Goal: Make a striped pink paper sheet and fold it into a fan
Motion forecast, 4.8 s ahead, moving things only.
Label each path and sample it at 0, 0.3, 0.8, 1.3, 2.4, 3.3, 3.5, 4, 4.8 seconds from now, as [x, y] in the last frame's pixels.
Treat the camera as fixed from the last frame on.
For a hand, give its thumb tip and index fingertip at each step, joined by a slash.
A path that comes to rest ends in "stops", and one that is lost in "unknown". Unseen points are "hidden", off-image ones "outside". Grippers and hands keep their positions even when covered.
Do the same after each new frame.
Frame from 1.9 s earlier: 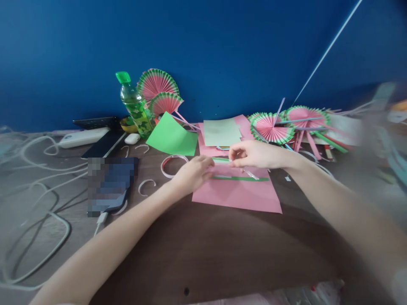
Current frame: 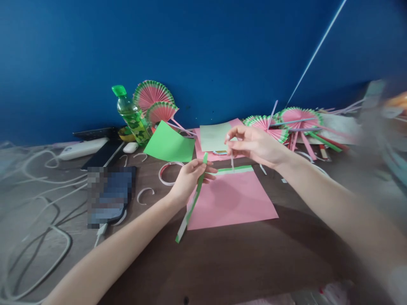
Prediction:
green paper strip: [194, 200] [197, 200] [198, 198] [199, 199] [200, 200] [203, 200] [205, 201] [207, 199] [207, 194]
short white tape piece with backing: [232, 159] [210, 178] [207, 178] [206, 178] [209, 178] [212, 181] [211, 181] [212, 180] [212, 168]
long white tape backing strip: [183, 226] [191, 224] [192, 221] [193, 222] [194, 222] [201, 221] [201, 221] [203, 220] [202, 217]
left hand: [206, 165]/[210, 166] [204, 167]/[207, 165] [209, 173]/[211, 162] [209, 173]/[210, 159] [208, 173]/[211, 162] [212, 173]/[216, 164] [211, 173]/[216, 165] [210, 174]/[215, 166] [213, 171]/[212, 168]
right hand: [224, 146]/[228, 142] [208, 165]/[212, 162] [206, 165]/[218, 158] [206, 165]/[217, 162] [208, 163]/[217, 160] [208, 163]/[214, 163] [208, 164]/[214, 164] [207, 165]/[214, 166] [212, 161]/[214, 164]

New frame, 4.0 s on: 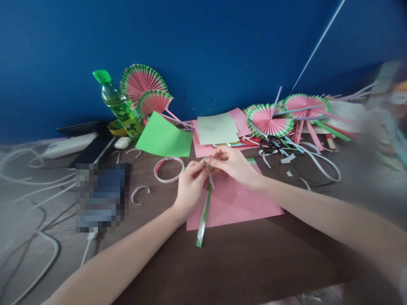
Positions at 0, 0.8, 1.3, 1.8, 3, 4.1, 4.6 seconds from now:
green paper strip: [207, 202] [206, 197] [207, 195] [206, 187] [209, 184] [201, 199] [204, 196]
short white tape piece with backing: [211, 176] [211, 162] [213, 160] [217, 157] [217, 152] [199, 161] [207, 166]
long white tape backing strip: [202, 227] [201, 225] [202, 223] [196, 215] [201, 209] [197, 212] [201, 211]
left hand: [209, 169]/[214, 160] [212, 166]/[212, 163] [215, 168]/[217, 172] [214, 171]/[216, 168] [214, 170]/[217, 172] [208, 170]/[214, 167] [208, 171]/[214, 169]
right hand: [206, 160]/[213, 161] [211, 155]/[213, 158] [214, 150]/[219, 157] [223, 143]/[226, 148] [207, 163]/[216, 164] [213, 168]/[209, 172] [214, 168]/[210, 172]

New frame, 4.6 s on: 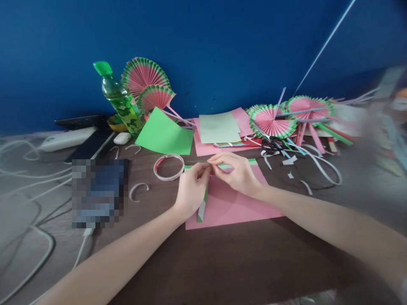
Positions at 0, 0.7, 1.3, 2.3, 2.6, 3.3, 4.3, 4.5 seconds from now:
green paper strip: [205, 195] [201, 180] [205, 179] [207, 154] [208, 155] [209, 156] [211, 158] [214, 157]
short white tape piece with backing: [210, 164] [233, 129] [237, 129] stops
long white tape backing strip: [202, 210] [195, 205] [205, 201] hidden hidden hidden hidden [204, 162]
left hand: [210, 170]/[216, 167] [204, 162]/[208, 164] [205, 161]/[201, 159] [205, 165]/[206, 167] [206, 167]/[207, 171] [206, 166]/[206, 172] [202, 168]/[204, 173] [200, 168]/[201, 173]
right hand: [216, 167]/[211, 170] [250, 126]/[250, 129] [208, 165]/[209, 169] [212, 161]/[216, 165] [211, 165]/[216, 167] [210, 164]/[214, 168] [210, 166]/[215, 171] [213, 160]/[218, 164]

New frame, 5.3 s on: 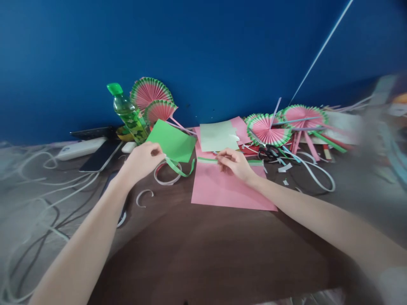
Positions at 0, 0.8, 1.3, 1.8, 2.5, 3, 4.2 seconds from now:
green paper strip: [180, 171] [183, 155] [250, 182] [232, 179] [233, 176] [255, 174] [219, 164]
pink paper sheet with green edge: [229, 186] [229, 186] [229, 186] [222, 186] [225, 193] stops
long white tape backing strip: [161, 163] [148, 144] [142, 149] [127, 164] stops
left hand: [162, 156]/[160, 160] [137, 147]/[133, 151] [143, 148]/[140, 159] [183, 161]/[186, 167] [214, 177]/[224, 188] [213, 185]/[222, 182] [202, 163]/[205, 177]
right hand: [218, 157]/[218, 161] [202, 160]/[199, 164] [255, 186]/[254, 188] [244, 181]/[241, 183] [240, 174]/[240, 176] [270, 172]/[269, 176] [242, 165]/[237, 169]

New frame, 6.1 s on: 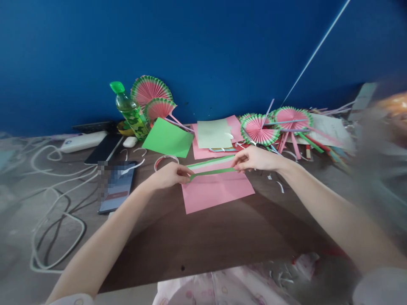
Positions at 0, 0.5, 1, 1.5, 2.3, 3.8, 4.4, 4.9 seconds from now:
green paper strip: [214, 172] [214, 184] [214, 188] [216, 199] [216, 202] stops
left hand: [189, 182]/[193, 177] [185, 194]/[188, 189] [181, 195]/[182, 190] [186, 205]/[182, 207] [183, 209]/[179, 209] [184, 210]/[179, 209] [184, 211]/[179, 209] [183, 209]/[179, 206]
right hand: [234, 170]/[232, 170] [232, 184]/[237, 186] [236, 187]/[239, 186] [241, 194]/[245, 193] [239, 198]/[245, 196] stops

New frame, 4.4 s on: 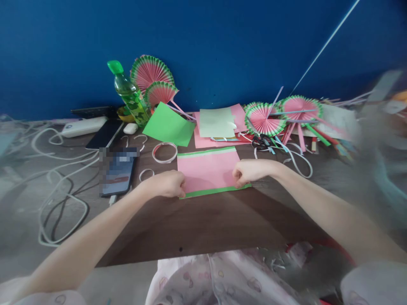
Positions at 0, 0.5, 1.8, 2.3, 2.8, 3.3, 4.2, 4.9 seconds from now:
green paper strip: [214, 191] [214, 191] [218, 190] [218, 190] [218, 190] [229, 188] stops
left hand: [182, 197]/[178, 195] [182, 195]/[177, 192] [203, 211]/[214, 191] [203, 213]/[213, 190] [214, 200]/[213, 192] [218, 212]/[225, 188] unknown

